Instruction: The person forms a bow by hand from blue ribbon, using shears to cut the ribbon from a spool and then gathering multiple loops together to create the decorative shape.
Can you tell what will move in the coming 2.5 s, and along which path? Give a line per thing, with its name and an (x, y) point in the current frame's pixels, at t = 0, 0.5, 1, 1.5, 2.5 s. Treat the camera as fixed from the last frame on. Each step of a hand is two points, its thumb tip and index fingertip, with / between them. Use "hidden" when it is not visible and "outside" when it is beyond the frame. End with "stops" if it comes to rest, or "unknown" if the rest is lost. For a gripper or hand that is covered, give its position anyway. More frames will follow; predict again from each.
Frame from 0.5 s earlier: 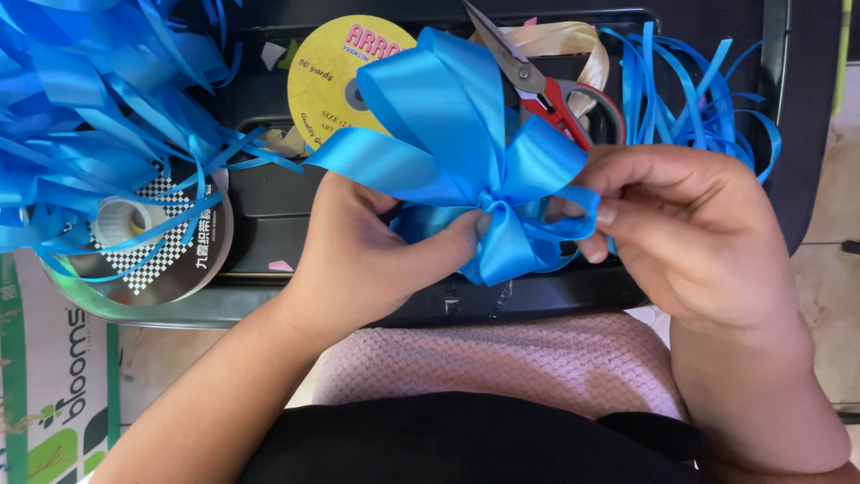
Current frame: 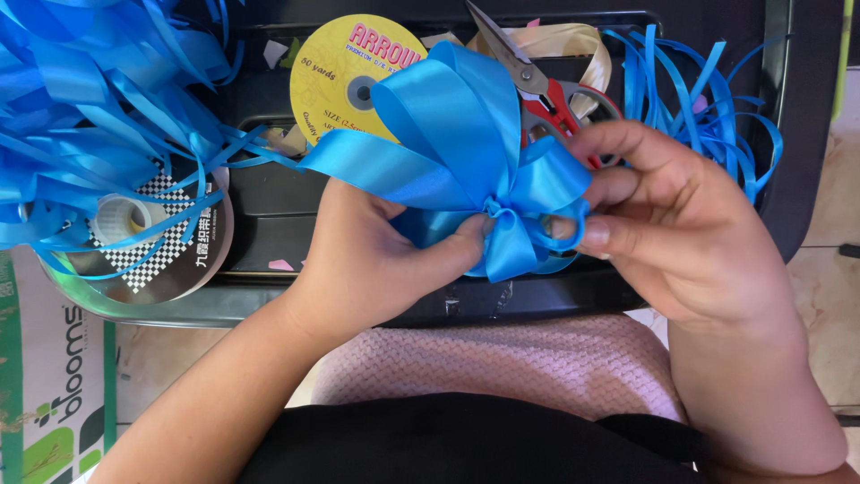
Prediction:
left hand: (487, 219)/(469, 222) (487, 217)/(464, 227) (491, 216)/(470, 227) (492, 210)/(483, 213) (503, 201)/(496, 212)
right hand: (582, 236)/(569, 166) (568, 260)/(585, 219) (593, 217)/(588, 207) (537, 208)/(536, 207) (504, 204)/(500, 186)

